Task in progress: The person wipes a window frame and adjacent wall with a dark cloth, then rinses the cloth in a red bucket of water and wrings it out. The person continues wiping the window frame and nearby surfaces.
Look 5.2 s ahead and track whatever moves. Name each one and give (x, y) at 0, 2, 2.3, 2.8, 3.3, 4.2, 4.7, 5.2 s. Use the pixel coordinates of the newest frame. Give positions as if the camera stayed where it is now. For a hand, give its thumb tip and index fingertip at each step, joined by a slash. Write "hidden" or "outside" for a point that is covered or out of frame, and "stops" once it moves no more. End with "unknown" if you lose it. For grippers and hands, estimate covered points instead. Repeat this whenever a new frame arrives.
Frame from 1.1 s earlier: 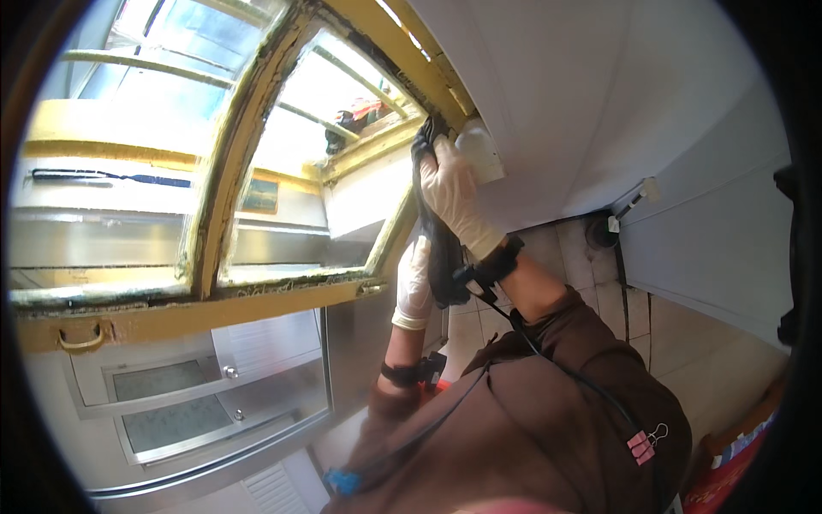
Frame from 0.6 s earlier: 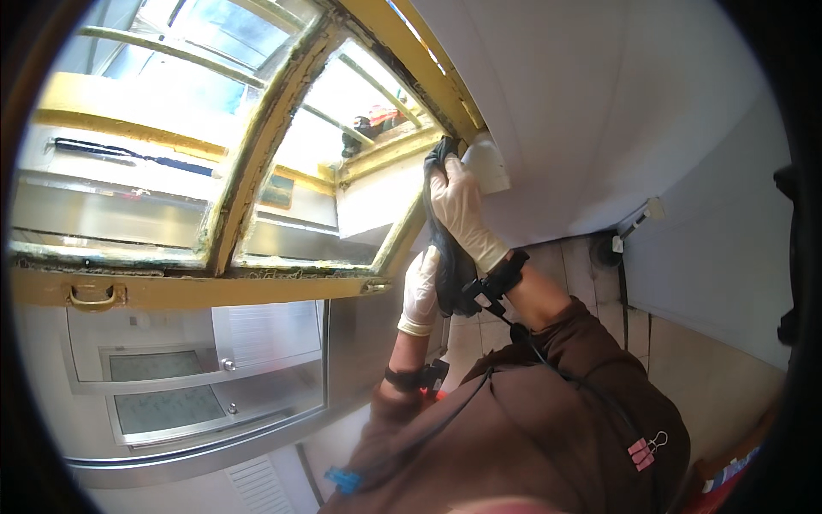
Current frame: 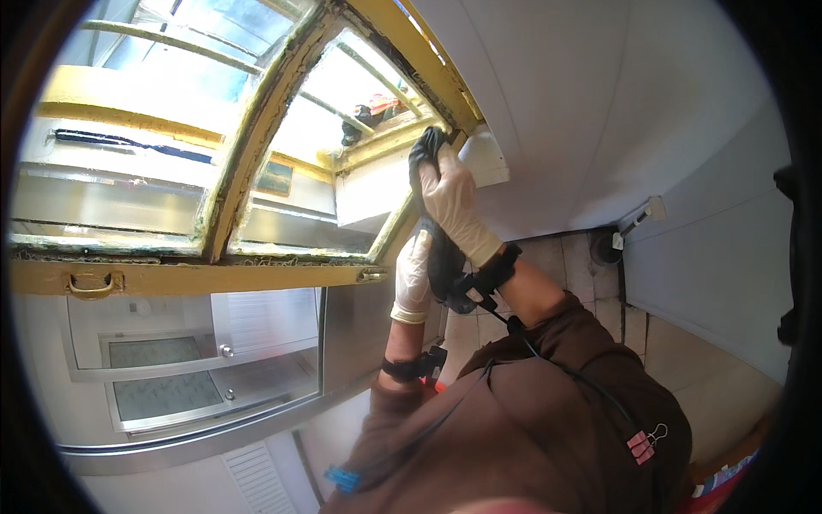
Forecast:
dark gray cloth: (439, 238) (407, 214) (408, 188) (436, 260) (412, 282) (394, 308) (427, 306) (442, 298)
left hand: (419, 236)/(439, 239) (384, 209)/(411, 201) (386, 205)/(412, 201) (404, 215)/(424, 212) (378, 248)/(395, 229) (366, 275)/(393, 270) (420, 285)/(433, 285) (432, 285)/(444, 288)
right hand: (421, 165)/(432, 144) (348, 101)/(358, 98) (369, 92)/(379, 88) (340, 182)/(342, 174) (304, 202)/(303, 190) (291, 249)/(285, 235) (367, 262)/(360, 254) (412, 244)/(400, 234)

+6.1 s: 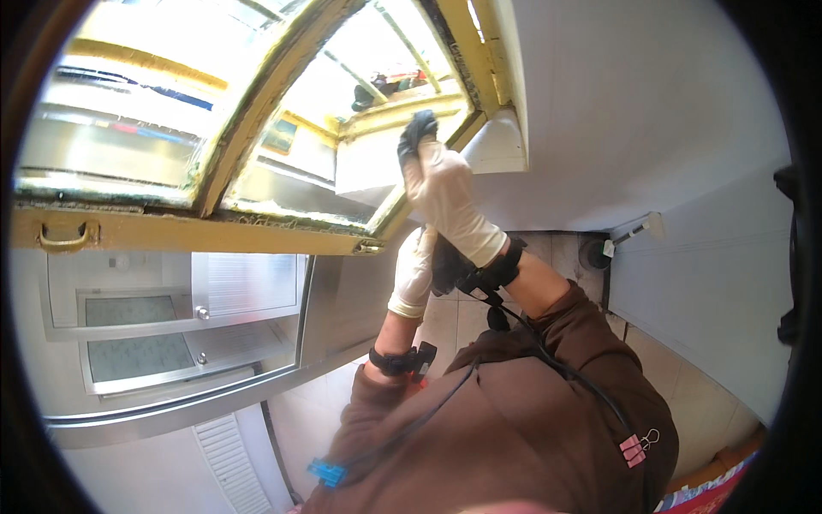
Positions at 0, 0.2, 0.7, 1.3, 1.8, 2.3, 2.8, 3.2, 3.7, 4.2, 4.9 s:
dark gray cloth: (447, 263) (452, 254) (468, 246) (444, 244) (442, 241) (454, 268) (462, 274) (451, 276) (434, 273) (437, 268) (449, 282)
yellow-framed window sash: (257, 93) (257, 93) (257, 93) (257, 93) (248, 120) (345, 195) (345, 195) (345, 195) (345, 195) (345, 195) (312, 88)
left hand: (429, 227)/(442, 230) (431, 214)/(447, 221) (460, 237)/(462, 248) (380, 241)/(418, 232) (375, 227)/(412, 222) (411, 267)/(431, 272) (422, 283)/(428, 278) (401, 283)/(413, 276) (393, 277)/(411, 265) (391, 271)/(403, 263) (380, 239)/(377, 214)
right hand: (411, 141)/(422, 115) (401, 154)/(407, 127) (465, 178)/(470, 152) (478, 221)/(466, 208) (479, 233)/(468, 224) (490, 240)/(488, 229) (497, 262)/(500, 252) (510, 265)/(517, 255) (518, 251)/(528, 241) (469, 276)/(462, 259) (464, 254)/(453, 255)

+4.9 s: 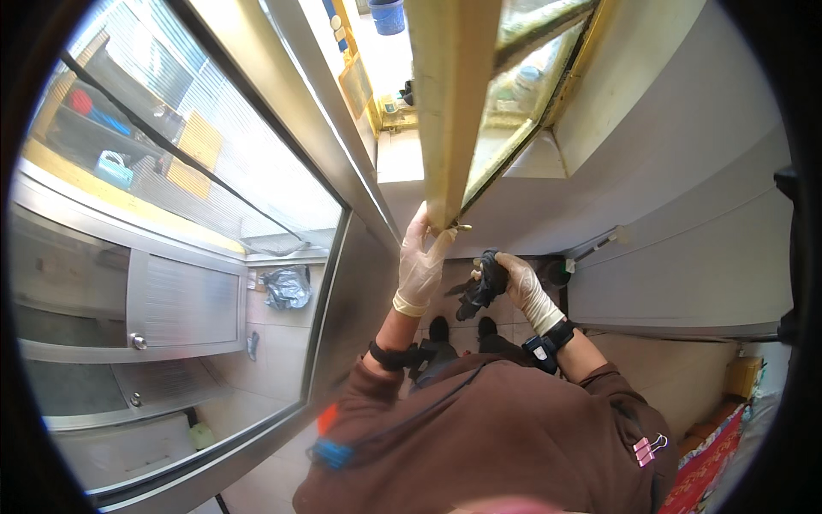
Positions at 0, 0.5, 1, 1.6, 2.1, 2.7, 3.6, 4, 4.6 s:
dark gray cloth: (482, 285) (518, 291) (532, 340) (457, 280) (440, 202) (478, 201) (478, 214) (488, 210) (497, 231)
yellow-framed window sash: (514, 51) (645, 105) (688, 127) (655, 102) stops
left hand: (451, 228)/(440, 204) (538, 296)/(524, 251) (591, 312)/(585, 266) (439, 232)/(453, 224) (424, 240)/(438, 243) (454, 232)/(461, 230) (458, 231)/(467, 233) (468, 221)/(478, 227) (477, 236)/(485, 240)
right hand: (499, 255)/(483, 259) (527, 272)/(511, 273) (525, 309)/(516, 298) (466, 256)/(464, 236) (434, 149)/(444, 140) (493, 147)/(495, 138) (491, 153)/(495, 131) (497, 153)/(512, 127) (523, 169)/(528, 154)

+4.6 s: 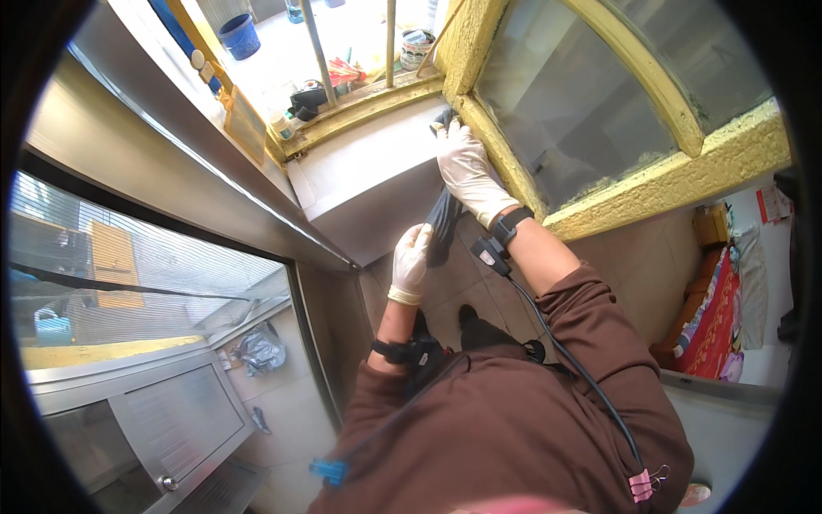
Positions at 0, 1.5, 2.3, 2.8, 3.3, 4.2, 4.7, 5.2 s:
dark gray cloth: (444, 212) (381, 269) (413, 188) (391, 167) (417, 161) (446, 170) (452, 186) (489, 218)
yellow-framed window sash: (646, 64) outside outside outside outside stops
left hand: (427, 226)/(435, 225) (351, 250)/(355, 243) (345, 164)/(331, 164) (323, 136)/(329, 142) (383, 153)/(369, 141) (428, 164)/(433, 155) (443, 161)/(445, 154) (469, 195)/(468, 183)
right hand: (444, 139)/(443, 121) (352, 223)/(354, 211) (476, 162)/(475, 137) (417, 138)/(415, 109) (442, 114)/(448, 93) (445, 116)/(452, 88) (445, 124)/(447, 113) (522, 201)/(507, 186)

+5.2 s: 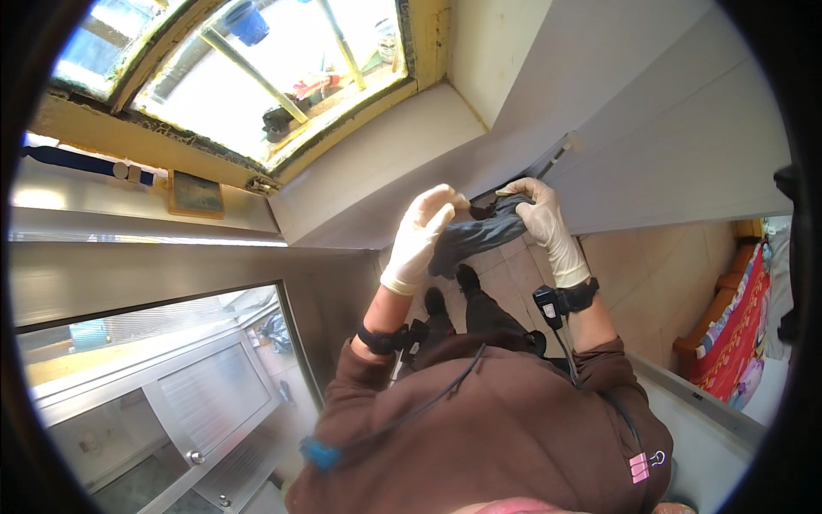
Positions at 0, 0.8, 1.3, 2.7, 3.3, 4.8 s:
dark gray cloth: (479, 231) (478, 208) (483, 171) (500, 192) (523, 153) (503, 180)
left hand: (451, 211)/(453, 194) (484, 232)/(488, 215) (471, 137)/(482, 123) (506, 184)/(506, 166) (528, 165)/(522, 139) (511, 196)/(511, 193)
right hand: (522, 207)/(507, 190) (480, 193)/(488, 150) (452, 80)/(455, 77) (483, 125)/(477, 112) (512, 75)/(489, 51) (490, 135)/(474, 116)

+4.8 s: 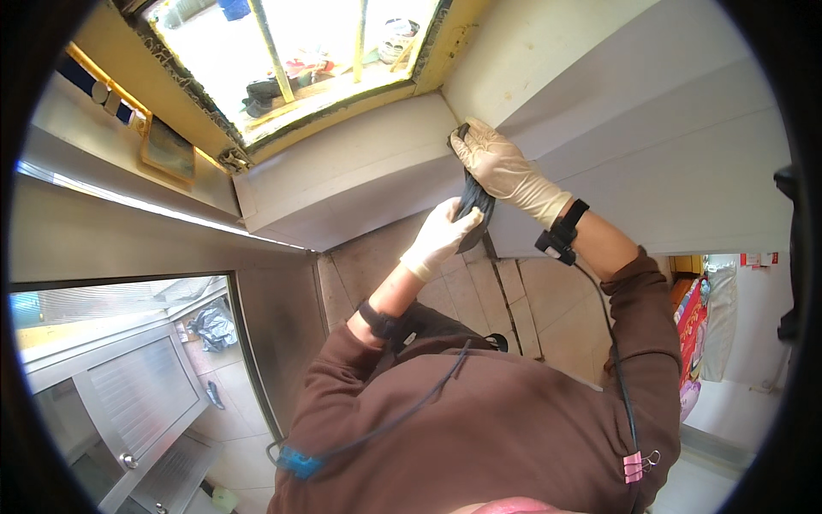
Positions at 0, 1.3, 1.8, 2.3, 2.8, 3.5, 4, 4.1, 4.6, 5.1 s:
dark gray cloth: (475, 195) (474, 185) (543, 168) (531, 203) (683, 51) (659, 33) (608, 65) (586, 116) (726, 50) (694, 69)
left hand: (482, 212)/(480, 209) (437, 190)/(443, 183) (521, 229)/(527, 201) (521, 196)/(509, 213) (649, 186)/(654, 74) (658, 106)/(641, 33) (578, 148)/(569, 90) (575, 166)/(573, 110) (715, 127)/(708, 61) (663, 146)/(661, 100)
right hand: (471, 151)/(459, 131) (554, 166)/(464, 135) (563, 81)/(561, 38) (508, 85)/(502, 55) unknown

